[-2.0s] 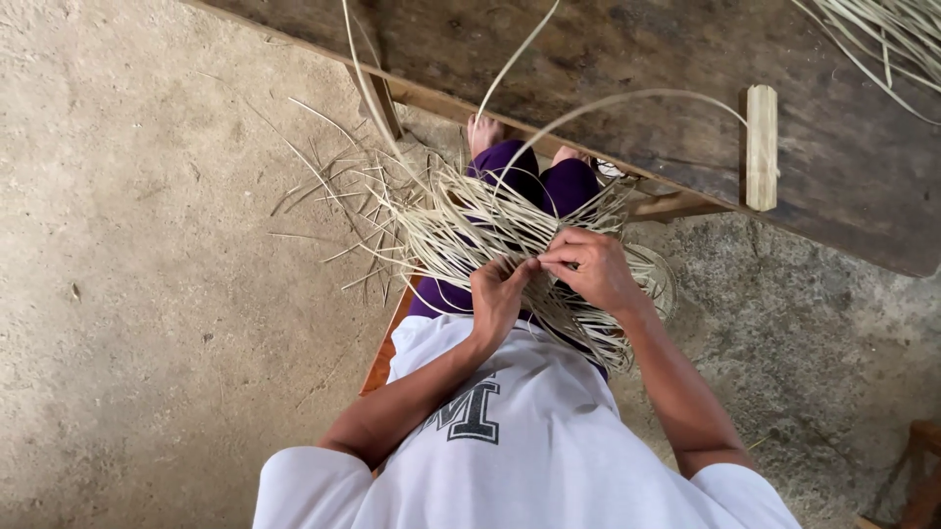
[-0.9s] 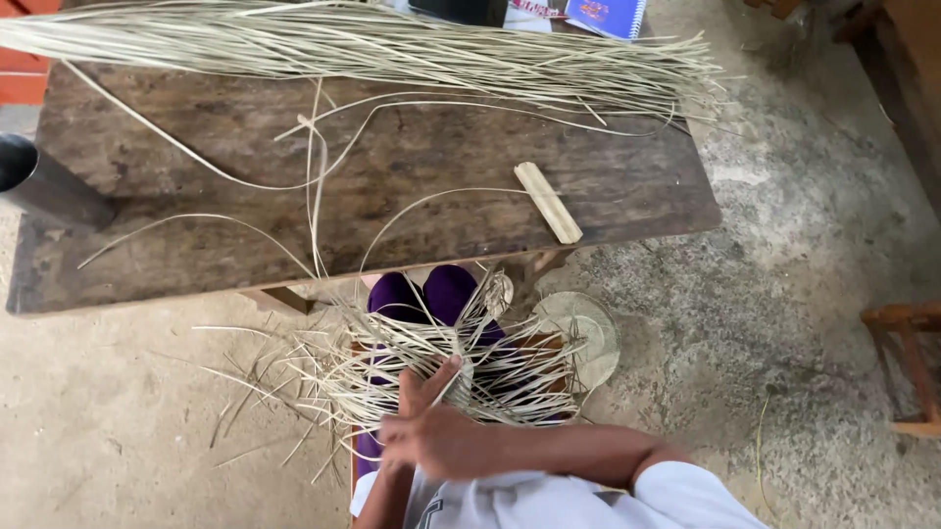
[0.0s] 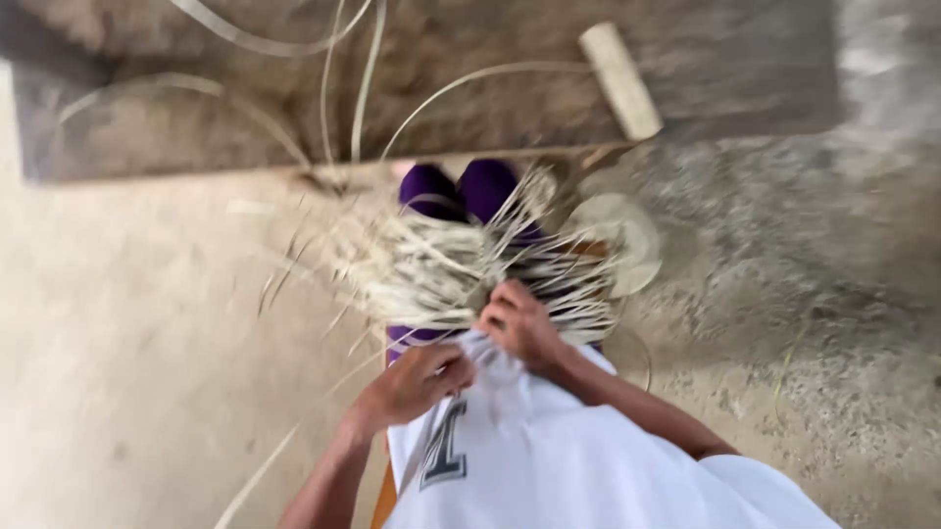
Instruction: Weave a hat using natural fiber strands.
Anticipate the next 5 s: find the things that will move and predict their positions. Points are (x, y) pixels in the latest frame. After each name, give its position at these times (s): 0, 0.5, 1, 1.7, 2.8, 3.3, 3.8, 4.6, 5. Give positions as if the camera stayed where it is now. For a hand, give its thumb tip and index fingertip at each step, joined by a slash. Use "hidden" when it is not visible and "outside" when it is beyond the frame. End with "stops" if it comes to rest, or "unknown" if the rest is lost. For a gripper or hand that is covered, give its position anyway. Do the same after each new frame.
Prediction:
partly woven straw hat with loose fiber strands: (482, 272) (477, 272) (468, 280) (462, 283) (448, 278) (445, 278) (491, 267) (457, 281) (457, 280)
left hand: (466, 358)/(455, 375) (459, 302)/(441, 305) (460, 303)/(458, 309) (452, 306)/(457, 302) (451, 295)/(458, 291) (449, 298)/(456, 296) stops
right hand: (475, 321)/(486, 321) (461, 319)/(472, 320) (466, 312)/(476, 319) (488, 297)/(493, 297) unknown

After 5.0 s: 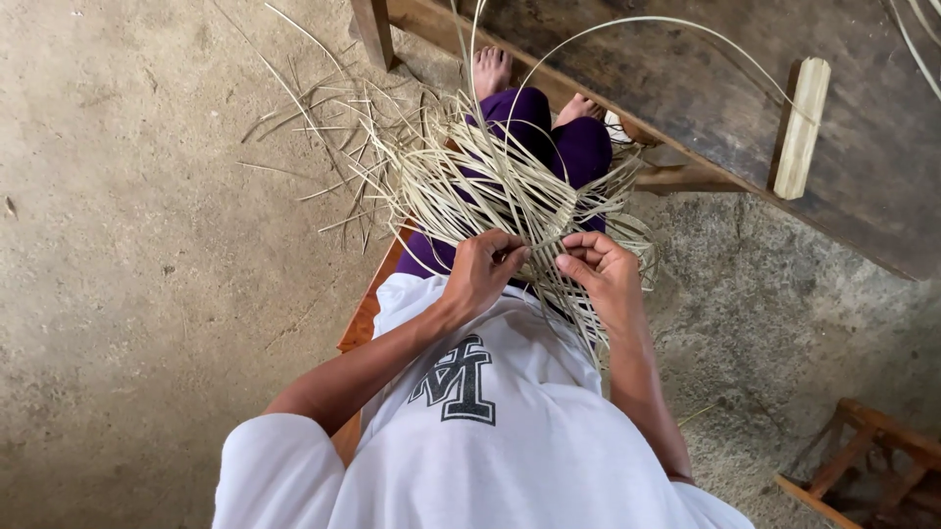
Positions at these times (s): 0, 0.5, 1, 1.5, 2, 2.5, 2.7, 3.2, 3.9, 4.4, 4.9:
partly woven straw hat with loose fiber strands: (541, 229) (541, 229) (542, 229) (538, 226) (525, 229) (527, 229) (533, 228) (531, 226) stops
right hand: (559, 257)/(566, 242) (543, 266)/(551, 267) (548, 262)/(555, 270) (572, 253)/(569, 233) (524, 239)/(519, 231) (528, 259)/(532, 259) (540, 266)/(540, 276) (531, 240)/(533, 243) (523, 244)/(520, 237) (534, 269)/(526, 268) (521, 239)/(523, 235)

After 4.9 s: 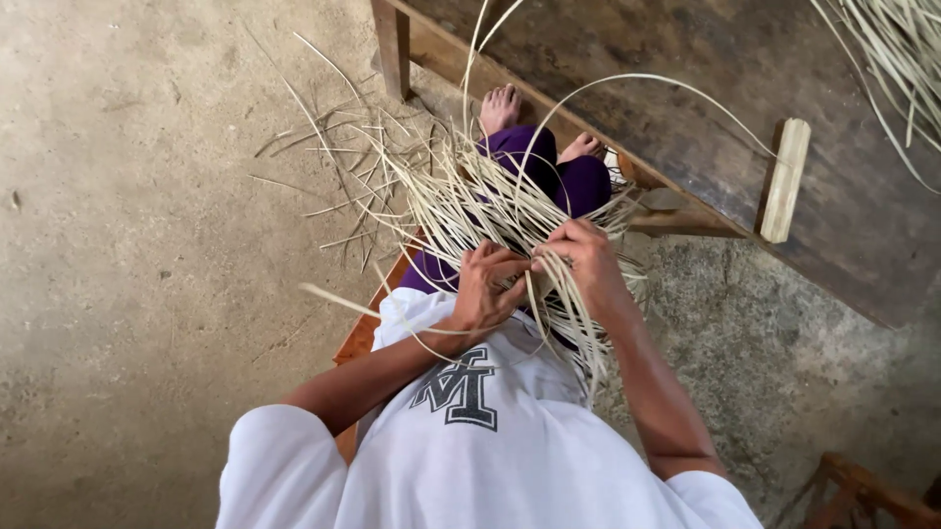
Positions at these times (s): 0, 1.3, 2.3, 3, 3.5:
partly woven straw hat with loose fiber strands: (537, 242) (544, 234) (538, 249) (571, 254) (578, 259)
left hand: (529, 276)/(538, 270) (545, 260)/(540, 263) (540, 273)/(541, 275) (558, 268)/(553, 283) (530, 268)/(530, 272)
right hand: (533, 256)/(535, 253) (540, 245)/(539, 241) (541, 253)/(542, 250) (567, 274)/(561, 277) (568, 257)/(577, 265)

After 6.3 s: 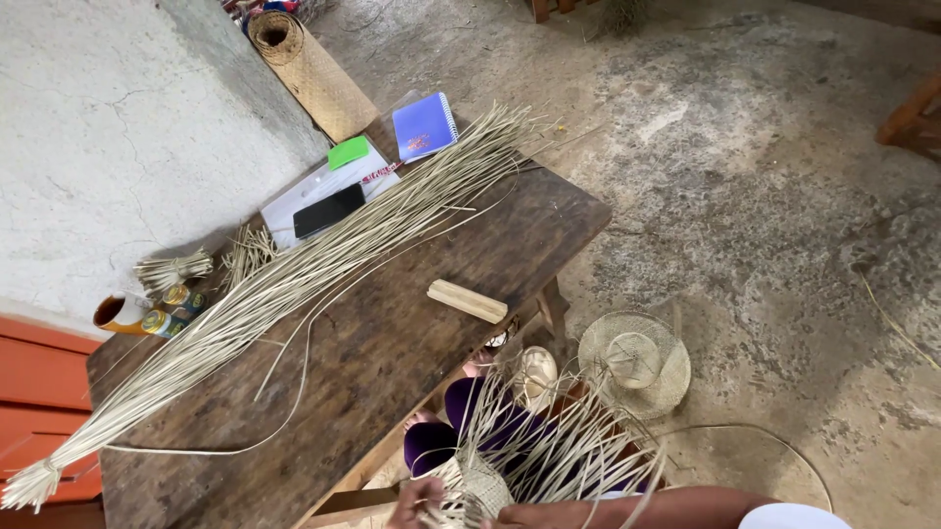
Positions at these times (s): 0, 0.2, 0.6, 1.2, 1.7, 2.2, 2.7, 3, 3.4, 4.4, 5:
partly woven straw hat with loose fiber strands: (479, 482) (477, 483) (484, 484) (474, 474) (477, 477) (480, 498) (448, 493) (444, 500) stops
left hand: (441, 505)/(438, 485) (373, 480)/(378, 484) (243, 463)/(243, 475) (427, 496)/(406, 507) (475, 502)/(458, 513) (455, 513)/outside (440, 524)/(434, 517) (442, 524)/(441, 522) (446, 528)/(447, 525) outside outside/(443, 527)

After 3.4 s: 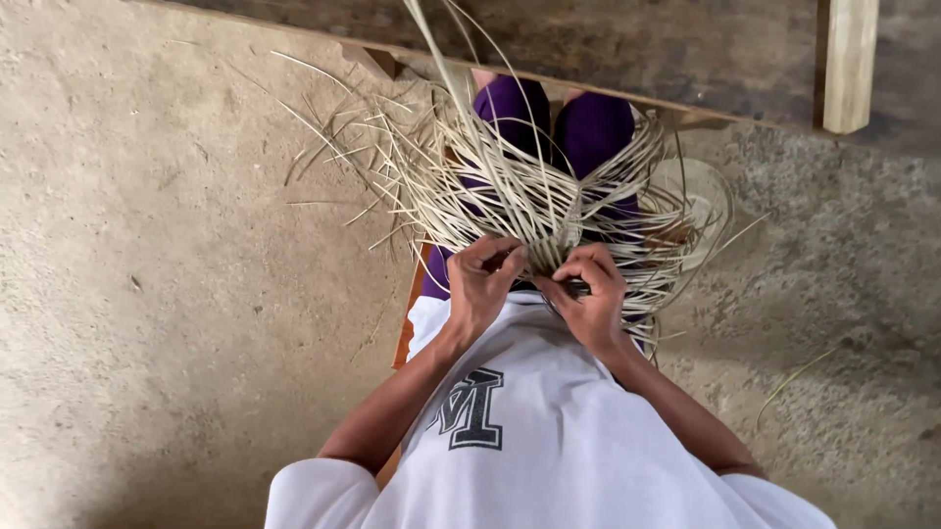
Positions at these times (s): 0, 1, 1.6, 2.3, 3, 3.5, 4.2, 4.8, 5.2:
left hand: (525, 249)/(525, 246) (528, 254)/(531, 256) (529, 256)/(534, 254) (512, 255)/(516, 245) (536, 237)/(536, 226) (542, 256)/(548, 253) (535, 250)/(544, 242) (522, 242)/(530, 239) (539, 251)/(541, 249)
right hand: (538, 268)/(560, 277) (570, 252)/(574, 242) (561, 259)/(572, 239) (557, 250)/(565, 250) (540, 251)/(538, 250) (522, 226)/(543, 219) (549, 259)/(570, 268) (608, 349)/(607, 347) (721, 396)/(721, 405)

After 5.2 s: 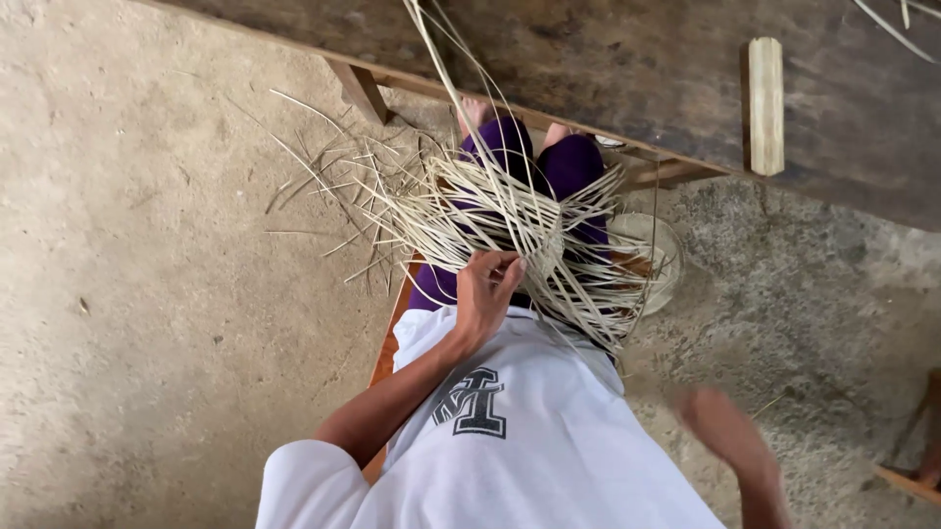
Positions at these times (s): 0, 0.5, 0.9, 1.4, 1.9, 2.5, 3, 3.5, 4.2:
partly woven straw hat with loose fiber strands: (538, 247) (555, 247) (556, 254) (545, 246) (544, 265) (554, 300) (685, 338) (662, 243) (658, 236)
left hand: (521, 261)/(522, 262) (537, 239)/(542, 243) (551, 302)/(549, 318) (538, 250)/(543, 266) (420, 145)/(424, 158) (472, 192)/(560, 198) outside outside (664, 276)/(629, 278)
right hand: (680, 413)/(680, 422) (573, 274)/(589, 286) (546, 299)/(582, 278) (557, 297)/(567, 265) (557, 315)/(558, 309) (580, 366)/(566, 356) (602, 392)/(601, 382) (608, 328)/(610, 319) (632, 303)/(634, 303)

